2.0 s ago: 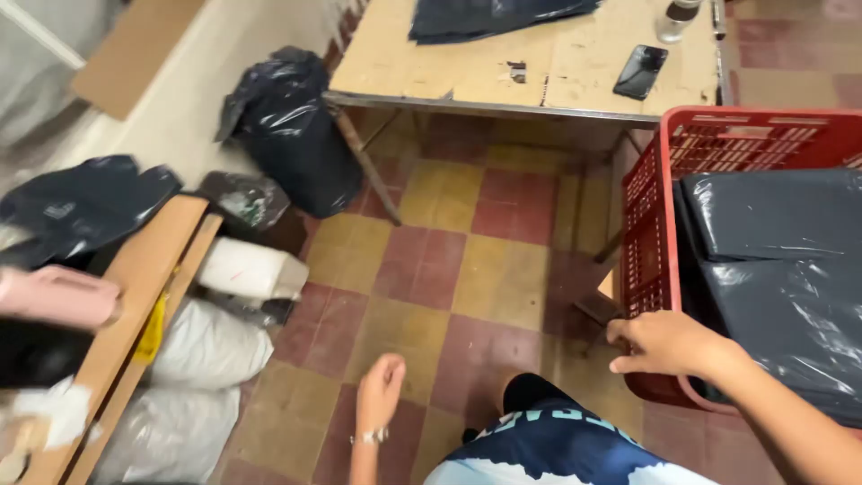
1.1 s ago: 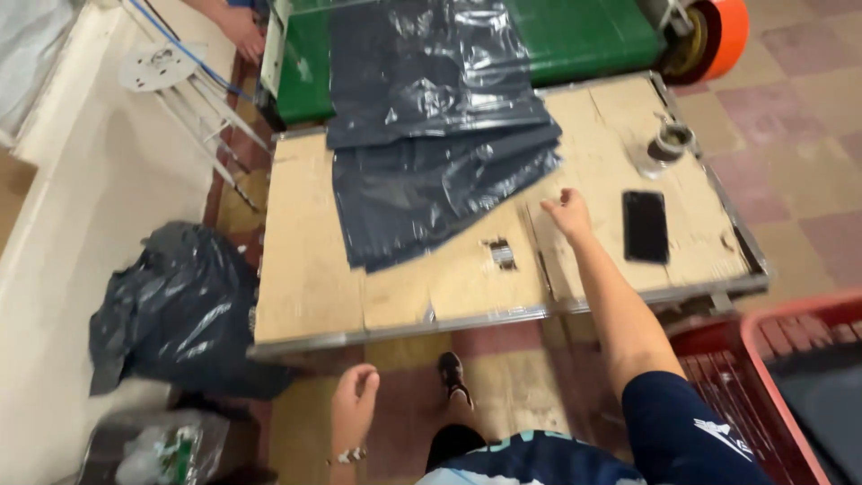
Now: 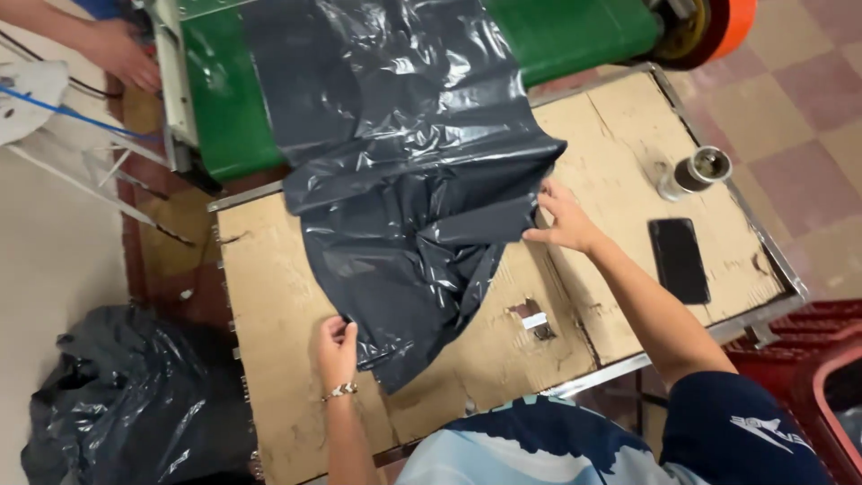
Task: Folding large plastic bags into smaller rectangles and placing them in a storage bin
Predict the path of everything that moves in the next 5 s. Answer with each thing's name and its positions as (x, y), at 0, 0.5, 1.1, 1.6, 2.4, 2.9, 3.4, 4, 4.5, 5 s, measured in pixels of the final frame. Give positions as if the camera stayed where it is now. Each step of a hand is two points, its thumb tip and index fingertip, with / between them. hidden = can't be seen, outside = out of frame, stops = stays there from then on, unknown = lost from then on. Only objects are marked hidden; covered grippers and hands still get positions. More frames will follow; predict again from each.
large black plastic bag: (411, 168) (401, 171) (423, 220) (428, 258) (440, 285) (450, 275) (487, 333) (408, 188) stops
left hand: (353, 324)/(341, 318) (449, 359)/(443, 357) (500, 314)/(489, 320) (581, 392)/(574, 375) (277, 443)/(265, 445) (355, 407)/(339, 412) outside (314, 323)/(295, 332) (334, 332)/(320, 340) (311, 337)/(311, 330)
right hand: (521, 236)/(523, 204) (494, 242)/(520, 242) (609, 275)/(605, 267) (567, 313)/(574, 257) (597, 350)/(617, 332) (613, 325)/(622, 318) (818, 454)/(790, 441) (582, 231)/(594, 216) (544, 245)/(572, 225) (551, 240)/(573, 226)

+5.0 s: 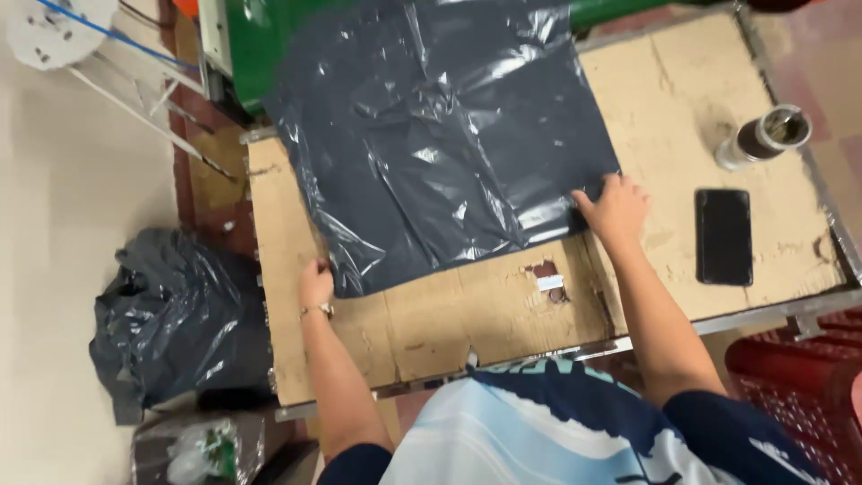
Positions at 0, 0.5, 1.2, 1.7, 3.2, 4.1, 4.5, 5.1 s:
large black plastic bag: (442, 135) (447, 131) (446, 135) (447, 143) (480, 174) (475, 173) (468, 169) (475, 218)
left hand: (328, 268)/(329, 262) (356, 256)/(356, 261) (344, 276)/(346, 279) (359, 269)/(347, 260) (343, 165)/(337, 136) (451, 172)/(438, 135) (468, 177)/(471, 137) (306, 202)/(299, 186)
right hand: (579, 195)/(605, 182) (592, 196)/(610, 190) (609, 197)/(616, 199) (609, 198)/(616, 201) (451, 230)/(436, 204) (552, 62)/(597, 35) (548, 47)/(563, 12) (611, 144)/(601, 136)

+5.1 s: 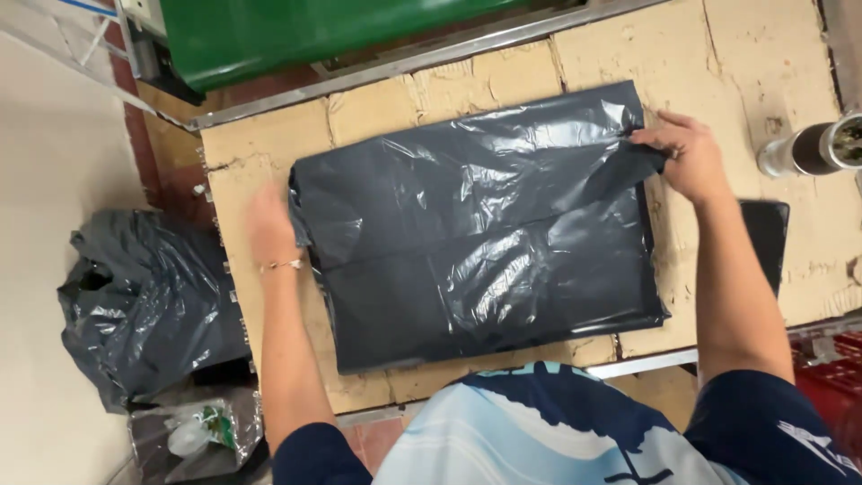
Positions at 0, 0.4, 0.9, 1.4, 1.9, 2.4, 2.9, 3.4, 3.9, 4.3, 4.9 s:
large black plastic bag: (478, 229) (478, 224) (493, 226) (501, 247) (506, 260) (503, 255) (512, 300) (514, 293) (503, 285) (498, 277) (556, 246)
left hand: (281, 203)/(270, 182) (415, 173)/(397, 130) (327, 164)/(324, 142) (329, 288)/(327, 293) (473, 280)/(460, 265) (410, 334)/(386, 290) (486, 301)/(478, 314) (474, 361)/(444, 364) (435, 406)/(411, 402) (411, 386)/(404, 388) (466, 247)/(467, 253)
right hand: (644, 147)/(634, 137) (519, 139)/(518, 98) (597, 96)/(598, 83) (650, 251)/(657, 250) (523, 278)/(523, 235) (590, 219)/(630, 186) (489, 381)/(476, 351) (471, 410)/(459, 346) (449, 400)/(440, 345) (449, 401)/(444, 354) (575, 297)/(552, 294)

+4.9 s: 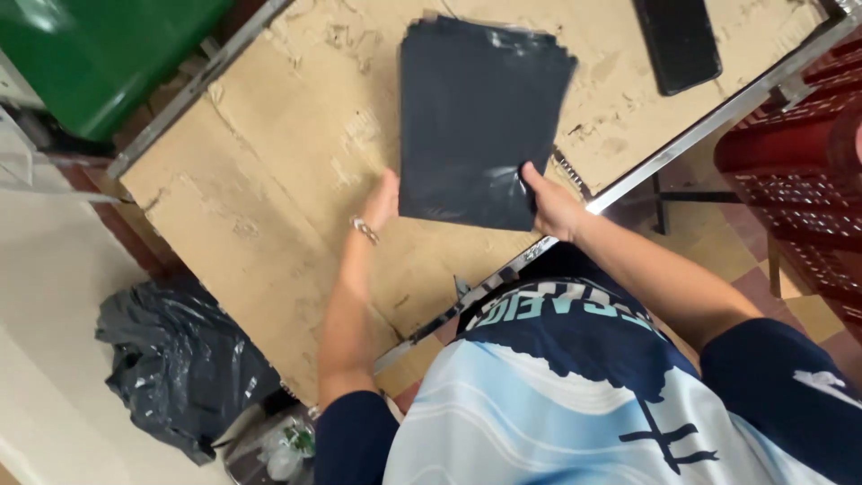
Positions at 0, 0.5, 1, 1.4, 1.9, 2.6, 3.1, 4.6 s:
large black plastic bag: (478, 124) (478, 130) outside outside outside hidden hidden hidden
large black plastic bag: hidden (345, 20) (345, 20) (345, 20) (345, 20) (253, 24) (314, 178) (315, 96)
left hand: (396, 166)/(411, 177) (436, 121)/(413, 110) outside outside (593, 261)/(592, 251) (406, 292)/(415, 291) (503, 215)/(513, 212) (223, 237)/(215, 248)
right hand: (517, 163)/(502, 174) (521, 179)/(526, 163) outside outside (688, 102)/(690, 64) (464, 4)/(482, 4) (461, 110)/(473, 83) outside

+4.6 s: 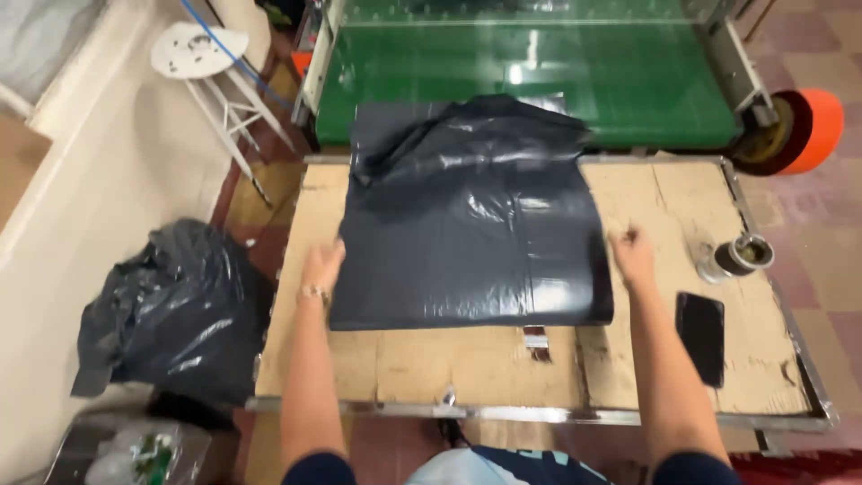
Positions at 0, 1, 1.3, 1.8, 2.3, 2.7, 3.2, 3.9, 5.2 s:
large black plastic bag: (471, 216) (465, 241) (469, 257) (473, 248) (479, 248) (477, 244) (463, 263) (460, 269) (459, 286)
left hand: (347, 240)/(327, 244) (442, 344)/(435, 323) (412, 322)/(382, 292) (455, 241)/(451, 212) (443, 214)/(440, 198) (369, 175)/(402, 188) (349, 202)/(340, 201) (351, 208)/(365, 197) (463, 335)/(459, 304)
right hand: (609, 230)/(628, 228) (501, 352)/(505, 326) (542, 297)/(562, 268) (487, 243)/(492, 216) (557, 165)/(584, 152) (574, 169)/(578, 164) (610, 231)/(584, 223) (557, 195)/(552, 189) (474, 337)/(482, 294)

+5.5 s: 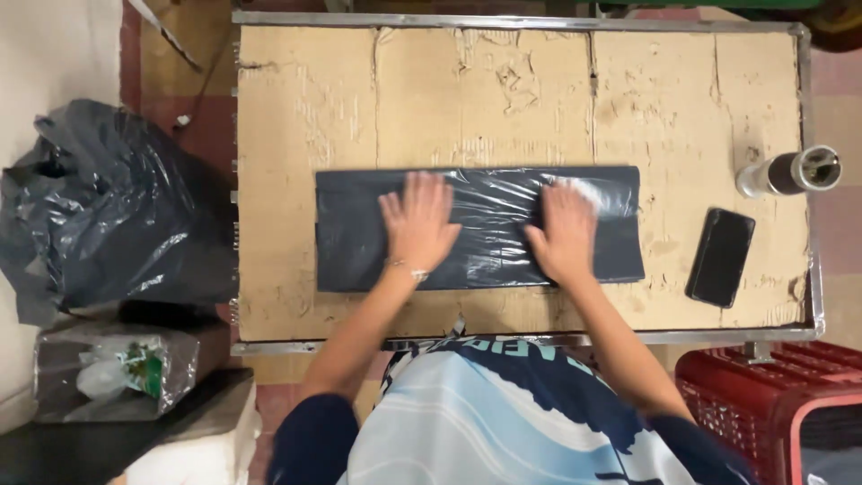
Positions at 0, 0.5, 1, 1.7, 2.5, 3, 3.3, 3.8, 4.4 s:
large black plastic bag: (478, 226) (479, 223) (505, 249) (546, 232) outside outside outside hidden hidden
left hand: (456, 230)/(443, 189) (384, 238)/(355, 196) (474, 302)/(466, 296) (507, 204)/(486, 186) outside outside/(785, 453) (674, 419)/(677, 395) (552, 375)/(547, 352) (450, 301)/(451, 289)
right hand: (523, 227)/(543, 187) (575, 208)/(615, 174) (461, 315)/(455, 292) (560, 290)/(541, 290) outside outside outside (727, 333)/(744, 308) (593, 217)/(625, 191)

